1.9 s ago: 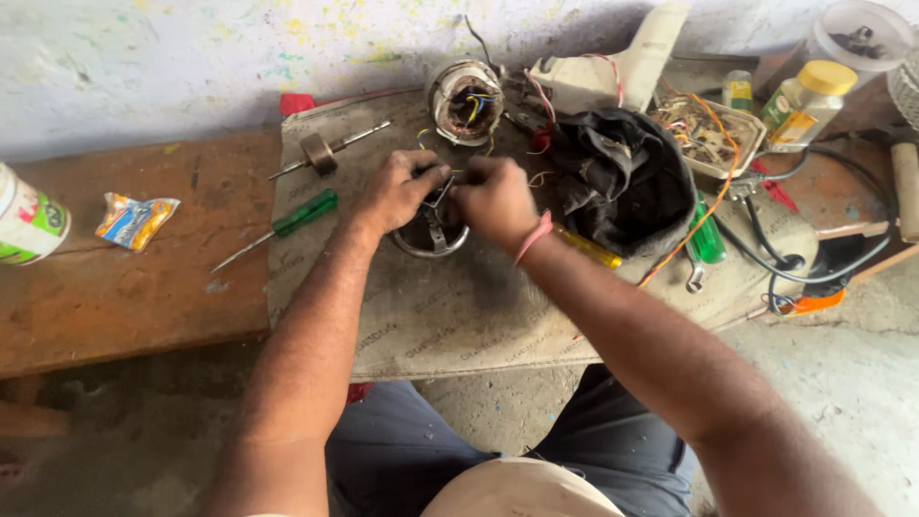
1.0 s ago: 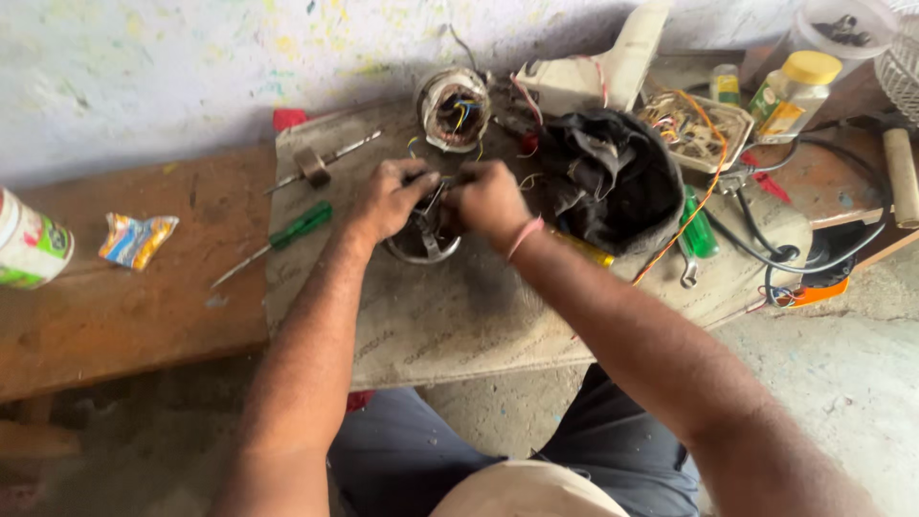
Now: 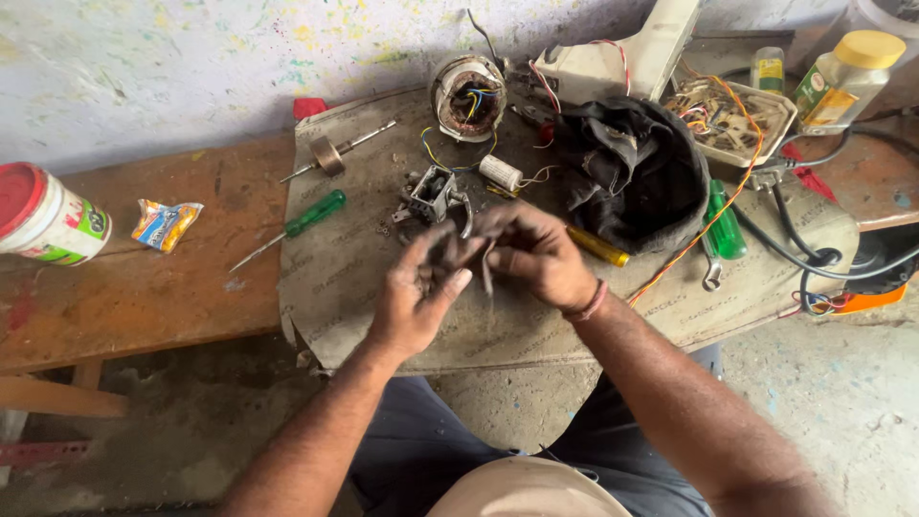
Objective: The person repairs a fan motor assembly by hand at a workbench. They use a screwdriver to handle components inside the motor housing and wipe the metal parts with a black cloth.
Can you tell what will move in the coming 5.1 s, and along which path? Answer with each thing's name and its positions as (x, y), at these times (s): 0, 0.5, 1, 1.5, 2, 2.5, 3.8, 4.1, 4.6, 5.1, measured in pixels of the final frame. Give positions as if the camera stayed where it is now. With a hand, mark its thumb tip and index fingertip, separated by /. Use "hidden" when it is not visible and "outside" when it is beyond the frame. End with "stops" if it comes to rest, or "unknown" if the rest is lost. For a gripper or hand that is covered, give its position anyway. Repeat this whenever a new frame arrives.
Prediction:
brown sandpaper piece: (474, 253) (489, 264) (504, 236) (514, 211) hidden hidden hidden hidden hidden hidden
left hand: (463, 278)/(453, 237) (443, 234)/(427, 223) (416, 234)/(448, 154) (458, 219)/(407, 171) (436, 187)/(430, 159) (431, 187)/(425, 161) (428, 180)/(421, 156) (427, 177)/(419, 154) (432, 188)/(417, 149) (444, 197)/(429, 169)
right hand: (496, 260)/(491, 238) (485, 263)/(476, 253) (518, 217)/(499, 219) (514, 214)/(507, 201) (487, 229)/(472, 181) (482, 244)/(468, 195) (467, 246)/(464, 180) (467, 243)/(463, 177) (481, 248)/(479, 226) (489, 226)/(493, 220)

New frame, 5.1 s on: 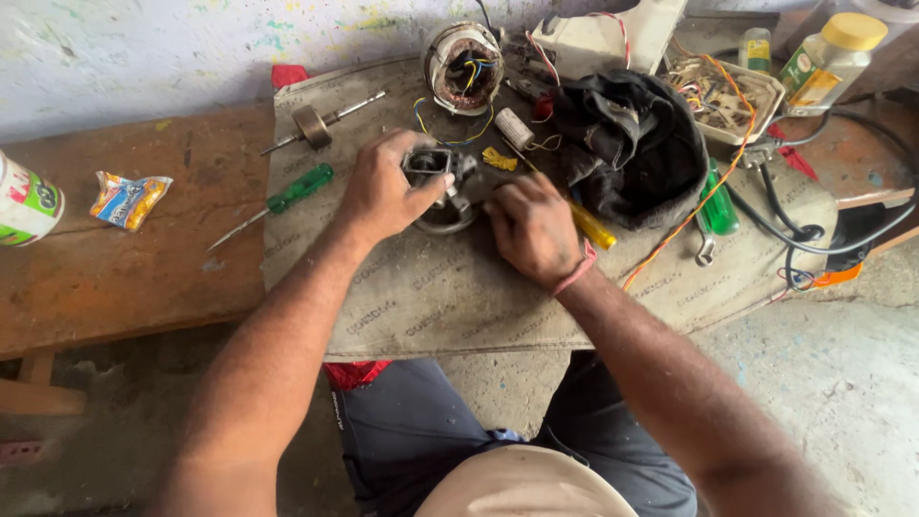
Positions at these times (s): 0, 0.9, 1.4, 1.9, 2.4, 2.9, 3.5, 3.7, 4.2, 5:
round metal motor end cover: (441, 188) (441, 175) (438, 168) (453, 174) (461, 181) (458, 180) (456, 179) (458, 179) (461, 180) (451, 180)
brown sandpaper piece: hidden (510, 204) (513, 203) (520, 177) (502, 173) (486, 170) (494, 166) (499, 160) (496, 162) hidden
left hand: (445, 174)/(429, 145) (433, 215)/(403, 109) (447, 212)/(405, 122) (424, 207)/(453, 112) (418, 187)/(438, 136) (424, 185)/(440, 137) stops
right hand: (491, 205)/(495, 199) (487, 222)/(514, 197) (496, 212)/(517, 187) (543, 188)/(540, 179) (517, 169)/(524, 163) (489, 175)/(486, 145) (497, 162)/(494, 149) (512, 150)/(499, 143) (507, 170)/(497, 158) (459, 205)/(443, 170)

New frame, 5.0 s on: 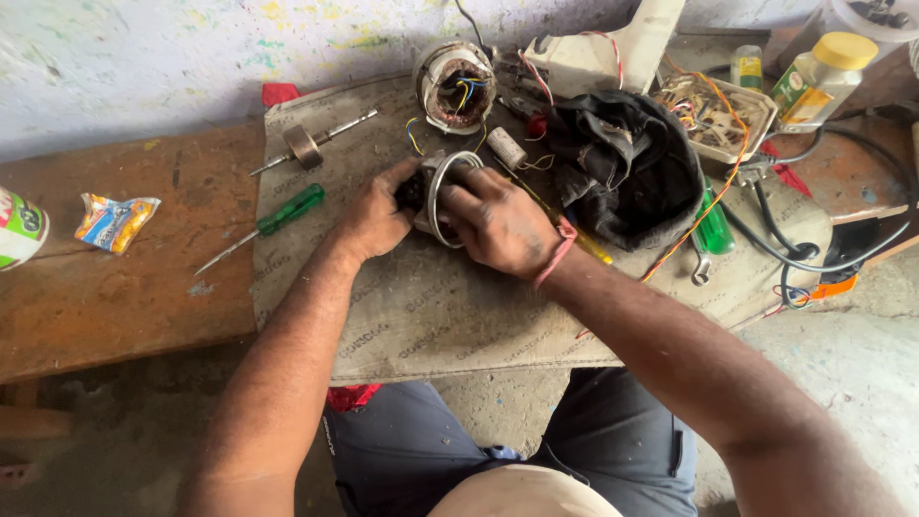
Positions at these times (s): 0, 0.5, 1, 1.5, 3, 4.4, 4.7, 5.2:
left hand: (417, 209)/(432, 163) (418, 208)/(434, 170) (425, 164)/(442, 157) (441, 171)/(446, 163) (433, 169)/(445, 164) (437, 164)/(449, 166) stops
right hand: (453, 226)/(436, 192) (455, 191)/(457, 177) (476, 238)/(444, 209) (467, 194)/(466, 179) (473, 232)/(443, 202) (482, 200)/(473, 184) (477, 219)/(461, 186) (477, 205)/(466, 178)

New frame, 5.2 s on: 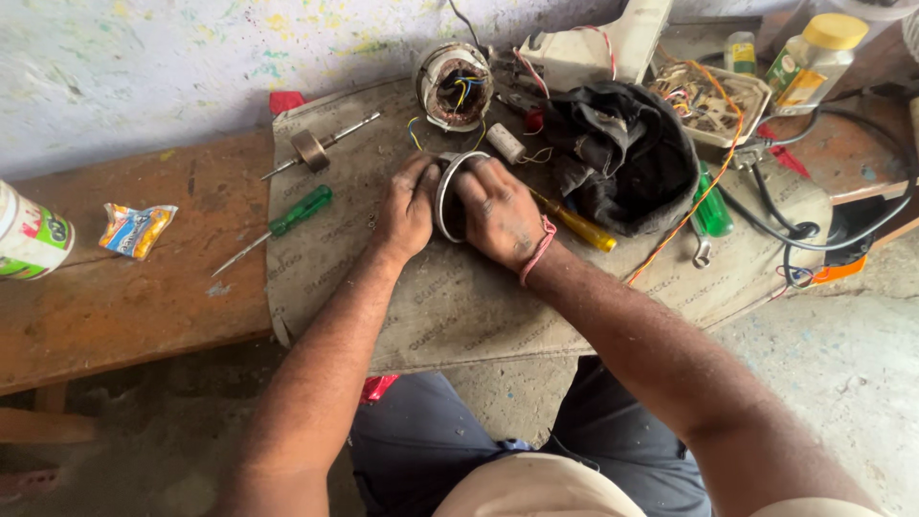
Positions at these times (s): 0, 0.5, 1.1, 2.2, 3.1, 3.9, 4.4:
left hand: (430, 168)/(444, 164) (428, 164)/(437, 163) (427, 172)/(437, 172) (423, 166)/(435, 167) (432, 169)/(424, 159) (412, 172)/(413, 165) (417, 173)/(416, 165)
right hand: (469, 202)/(456, 176) (468, 190)/(465, 178) (466, 194)/(456, 182) (462, 197)/(456, 181) (463, 223)/(437, 195) (457, 217)/(446, 193) (456, 207)/(446, 186)

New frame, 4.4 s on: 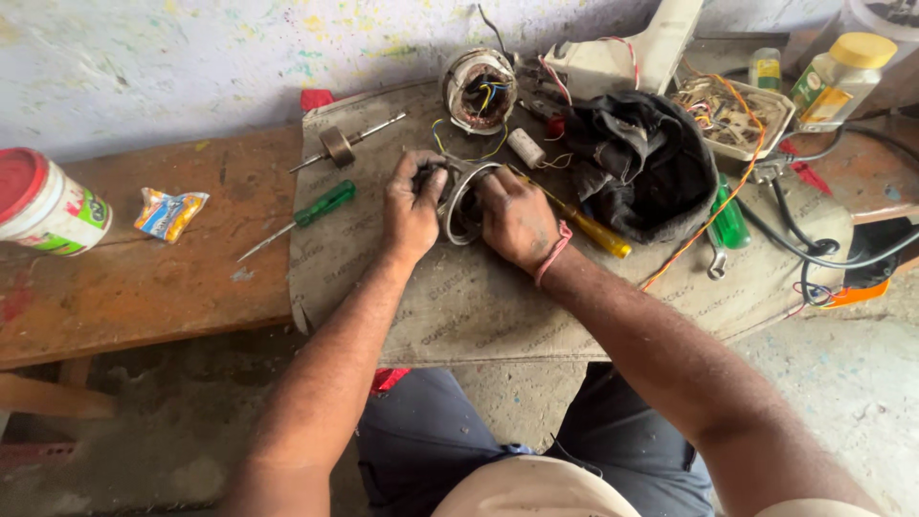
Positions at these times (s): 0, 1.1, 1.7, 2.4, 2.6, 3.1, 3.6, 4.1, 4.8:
left hand: (442, 168)/(442, 160) (442, 171)/(442, 161) (471, 164)/(449, 146) (456, 167)/(459, 154) (460, 173)/(460, 159) (459, 169)/(456, 153) (467, 171)/(465, 154) (463, 172)/(461, 157) (464, 176)/(461, 161)

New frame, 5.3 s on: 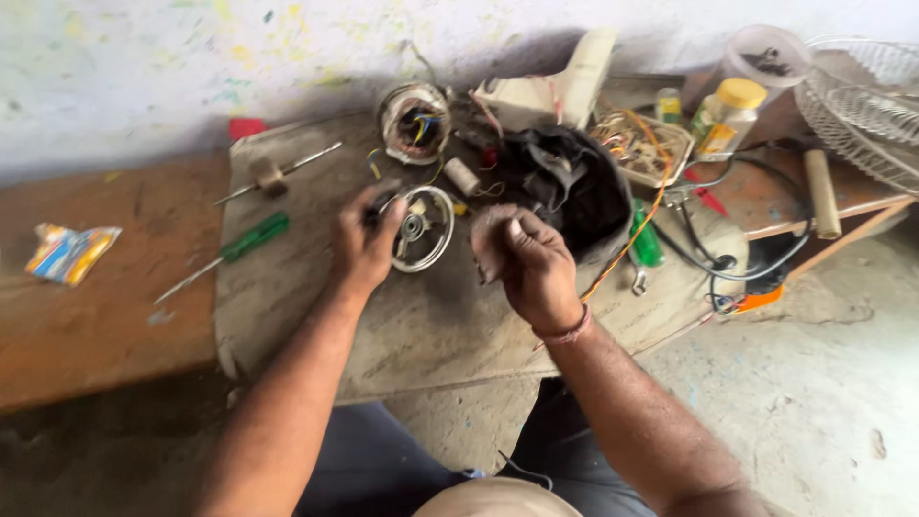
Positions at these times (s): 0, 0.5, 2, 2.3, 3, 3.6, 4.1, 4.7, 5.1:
round metal motor end cover: (416, 227) (409, 223) (393, 207) (393, 207) (393, 207) (393, 207) (413, 217) (433, 214) (432, 233)
brown sandpaper piece: (490, 241) (658, 31) hidden hidden hidden hidden hidden hidden hidden
black cloth: (567, 190) (567, 190) (543, 176) (553, 180) (538, 204) (545, 217) (525, 242) (503, 224) (515, 226)
left hand: (402, 200)/(399, 182) (392, 199)/(386, 186) (520, 187)/(537, 183) (553, 203)/(595, 202) (484, 164)/(522, 136) (505, 175)/(529, 126) (390, 195)/(381, 192) (429, 217)/(425, 191) (430, 210)/(427, 195)
right hand: (515, 214)/(488, 223) (642, 40)/(649, 21) (507, 243)/(511, 189) (567, 168)/(567, 159) (515, 128)/(517, 136) (534, 146)/(539, 167) (509, 183)/(513, 185) (446, 282)/(443, 264) (471, 280)/(464, 262)

